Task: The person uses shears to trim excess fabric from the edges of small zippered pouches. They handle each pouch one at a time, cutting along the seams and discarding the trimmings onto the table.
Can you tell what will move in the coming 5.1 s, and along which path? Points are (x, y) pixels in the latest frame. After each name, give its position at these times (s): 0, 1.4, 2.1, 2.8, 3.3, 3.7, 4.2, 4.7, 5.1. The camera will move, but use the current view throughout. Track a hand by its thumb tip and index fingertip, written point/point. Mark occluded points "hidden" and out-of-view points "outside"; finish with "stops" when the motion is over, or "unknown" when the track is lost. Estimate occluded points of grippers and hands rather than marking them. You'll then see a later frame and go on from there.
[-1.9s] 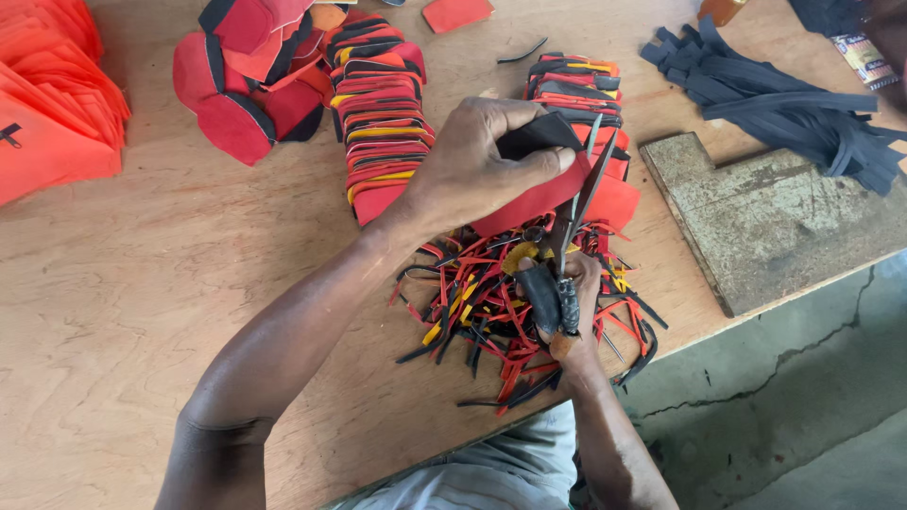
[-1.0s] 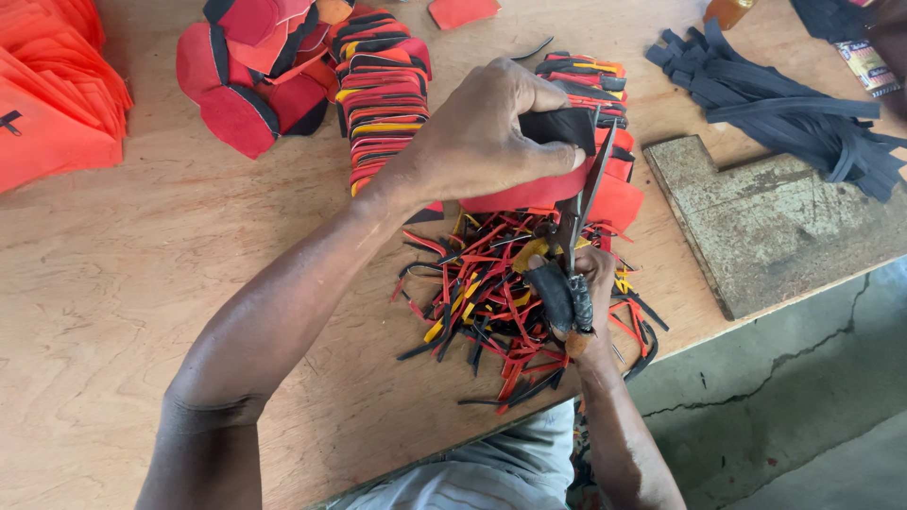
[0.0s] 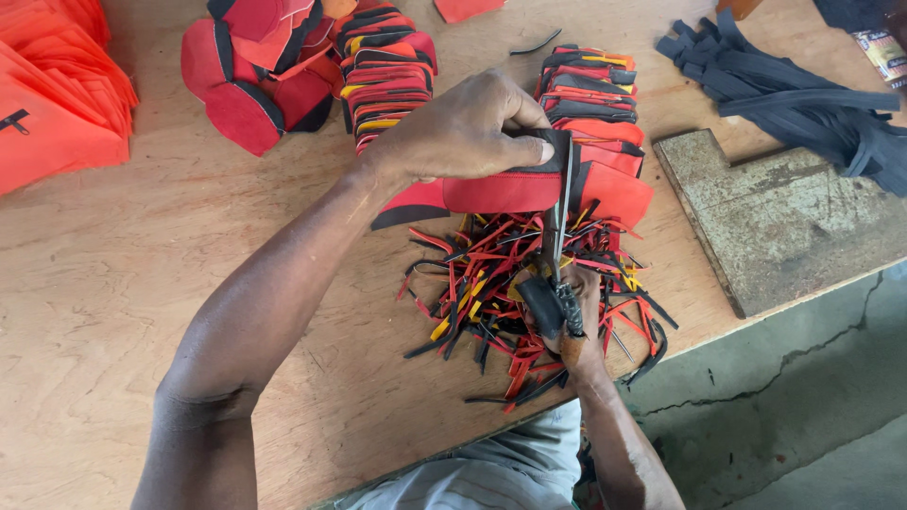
large metal shears: (556, 235) (579, 238) (543, 241) (544, 234) (543, 238) (546, 239) (547, 238) stops
red and black pouch: (513, 181) (555, 142) (535, 90) (536, 82) (537, 88) (545, 91) (550, 94) (556, 99) (552, 101)
left hand: (542, 155)/(536, 158) (532, 149)/(543, 116) (538, 149)/(543, 94) (544, 143)/(548, 82) (544, 147)/(550, 81) (554, 151)/(558, 85) (559, 154)/(563, 87) (561, 157)/(569, 93) (559, 158)/(567, 94)
right hand: (525, 288)/(527, 284) (536, 268)/(533, 275) (506, 271)/(508, 258) (508, 262)/(512, 268) (501, 260)/(506, 276) (506, 263)/(514, 278) (507, 265)/(514, 278) (514, 261)/(517, 268) (515, 270)/(526, 275)

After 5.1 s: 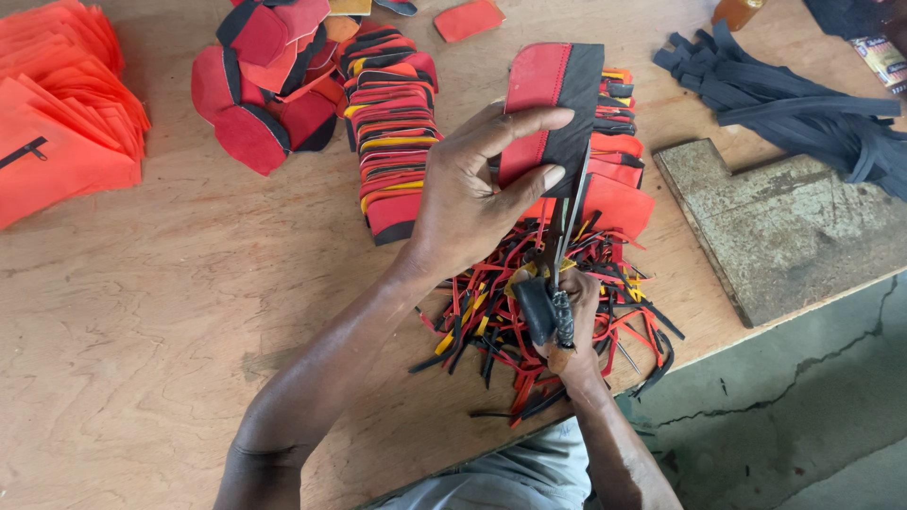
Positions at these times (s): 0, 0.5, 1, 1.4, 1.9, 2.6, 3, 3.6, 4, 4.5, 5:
large metal shears: (557, 251) (553, 250) (569, 242) (562, 249) (553, 254) (556, 252) (571, 251) (619, 265) (620, 276) stops
red and black pouch: (550, 118) (552, 125) (583, 144) (564, 148) (545, 171) (547, 179) (586, 185) (542, 172) (430, 200) (403, 214) (403, 214)
orange pouch with black strip: (539, 210) (539, 210) (539, 210) (539, 210) (539, 210) (539, 210) (539, 210) (539, 210) (539, 210) (539, 210) (537, 183)
left hand: (558, 172)/(564, 111) (554, 182)/(559, 121) (569, 197)/(579, 130) (557, 200)/(565, 139) (548, 198)/(556, 138) (551, 213)/(557, 154) (566, 229)/(575, 163) (519, 194)/(522, 118) (410, 223)/(449, 184) (486, 219)/(499, 173) (505, 200)/(516, 175)
right hand: (519, 282)/(530, 287) (515, 276)/(519, 286) (521, 283)/(537, 267) (519, 292)/(529, 278) (515, 282)/(517, 276) (518, 282)/(522, 280) (529, 288)/(538, 283) (576, 288)/(586, 297) (578, 296)/(585, 303) (582, 293)/(583, 306) (575, 297)/(571, 303)

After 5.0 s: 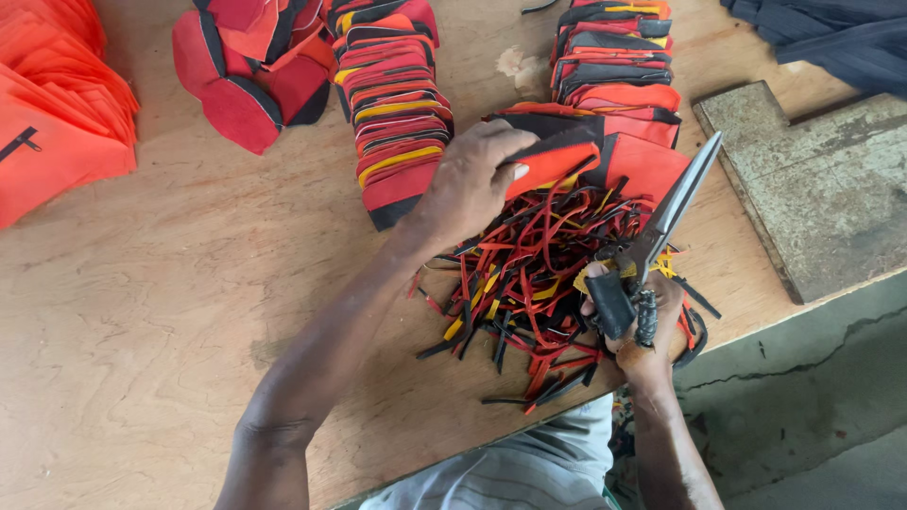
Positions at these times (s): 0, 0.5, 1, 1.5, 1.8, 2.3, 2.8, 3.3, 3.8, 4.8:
large metal shears: (645, 251) (629, 247) (602, 224) (574, 218) (574, 210) (578, 208) (577, 214) (577, 212) (565, 219) (565, 219)
orange pouch with black strip: (550, 153) (543, 144) (561, 115) (512, 118) (511, 119) (514, 121) (520, 127) (519, 125) (501, 135) (504, 122)
left hand: (519, 166)/(530, 137) (525, 138)/(535, 95) (547, 202)/(548, 123) (553, 129)/(526, 79) (553, 130)/(533, 90) (558, 133)/(537, 87) (562, 137)/(549, 104) (560, 135)/(543, 97) (553, 142)/(544, 118) (553, 125)/(531, 110)
right hand: (597, 271)/(593, 277) (586, 282)/(600, 292) (580, 258)/(561, 270) (533, 249)/(546, 254) (531, 246)/(544, 249) (533, 241)/(542, 245) (531, 243)/(540, 248) (535, 246)/(541, 249) (530, 269)/(569, 243) (518, 262)/(529, 260)

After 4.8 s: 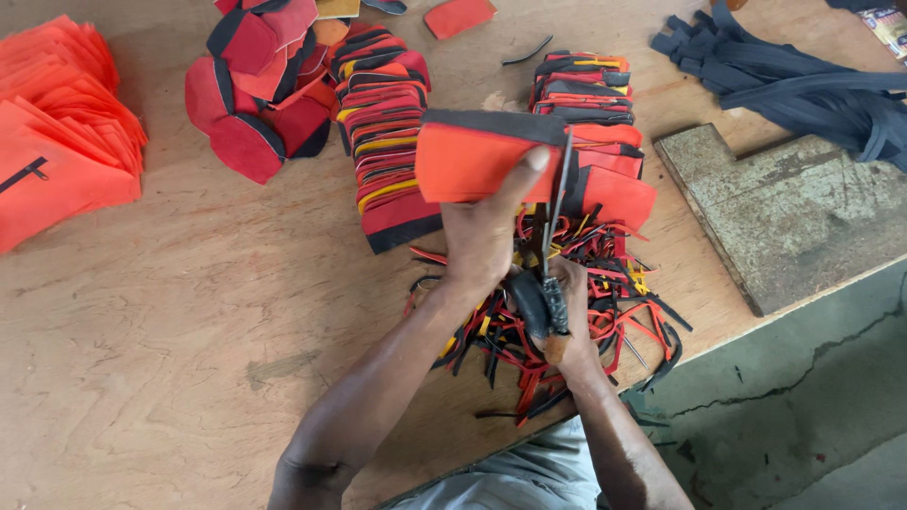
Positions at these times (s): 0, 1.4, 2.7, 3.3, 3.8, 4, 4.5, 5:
large metal shears: (547, 244) (557, 243) (566, 236) (590, 235) (570, 230) (571, 228) (576, 225) (578, 226)
orange pouch with black strip: (490, 156) (528, 177) (522, 207) (552, 167) (516, 167) (520, 169) (526, 160) (530, 132)
left hand: (534, 158)/(514, 145) (559, 160)/(554, 152) (555, 199)/(551, 192) (464, 176)/(508, 116) (551, 185)/(543, 162) (555, 186)/(552, 163) (559, 176)/(556, 157) (559, 161)/(558, 135)
right hand: (505, 284)/(515, 282) (526, 279)/(553, 267) (522, 266)/(528, 274) (555, 254)/(550, 269) (527, 248)/(521, 265) (531, 241)/(527, 248) (536, 240)/(533, 240) (538, 248)/(539, 252)

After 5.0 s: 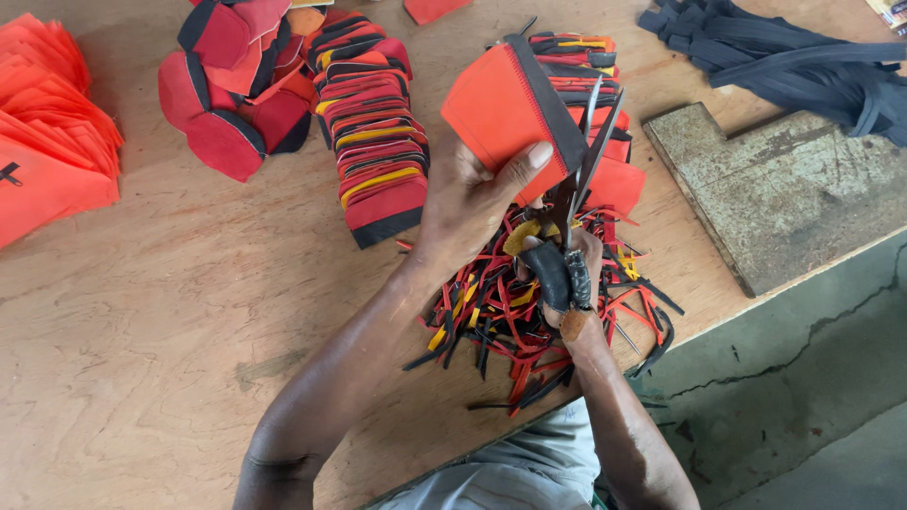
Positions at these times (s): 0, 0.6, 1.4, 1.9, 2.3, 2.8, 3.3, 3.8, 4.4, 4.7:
large metal shears: (567, 213) (561, 218) (553, 228) (552, 233) (555, 231) (555, 224) (550, 217) (553, 217) (561, 220) (561, 221)
orange pouch with black strip: (513, 118) (523, 97) (519, 108) (520, 115) (498, 125) (495, 193) (500, 199) (503, 199) (506, 188) (503, 180)
left hand: (543, 147)/(542, 121) (541, 135)/(536, 106) (533, 142)/(531, 87) (531, 149)/(528, 90) (520, 142)/(518, 102) (524, 173)/(530, 158) (526, 180)/(531, 161) (527, 184)/(531, 167) (532, 173)/(541, 155) (539, 170)/(542, 132)
right hand: (528, 237)/(529, 241) (529, 244)/(539, 256) (522, 257)/(528, 274) (525, 263)/(527, 270) (527, 271)/(538, 277) (518, 259)/(528, 252) (517, 263)/(530, 240) (514, 258)/(519, 251) (522, 251)/(525, 257) (527, 253)/(534, 269)

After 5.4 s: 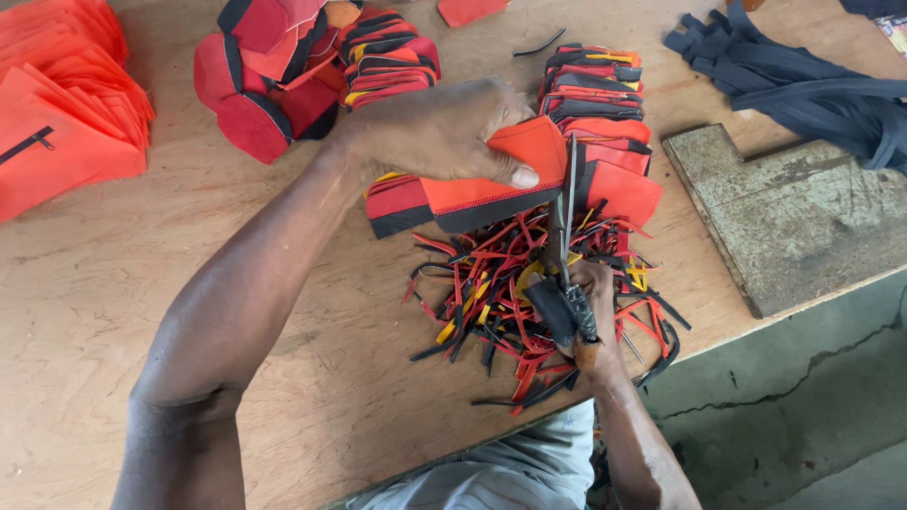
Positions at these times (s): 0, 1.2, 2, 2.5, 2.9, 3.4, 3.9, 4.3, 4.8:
large metal shears: (558, 248) (550, 264) (554, 267) (566, 246) (552, 255) (550, 250) (561, 238) (541, 230) (544, 228)
orange pouch with black strip: (499, 178) (486, 207) (492, 217) (521, 137) (510, 158) (501, 160) (507, 93) (523, 84) (525, 86)
left hand: (531, 188)/(514, 163) (524, 197)/(479, 184) (530, 208)/(490, 189) (510, 121)/(492, 84) (496, 148)/(477, 123) (490, 146)/(482, 111) (489, 135)/(497, 96) (530, 144)/(517, 76) (534, 146)/(520, 75)
right hand: (533, 276)/(550, 286) (529, 304)/(560, 284) (535, 311)/(565, 284) (545, 283)/(548, 276) (521, 288)/(534, 294) (526, 291)/(528, 281) (522, 266)/(522, 270) (506, 267)/(514, 262) (506, 261)/(513, 263)

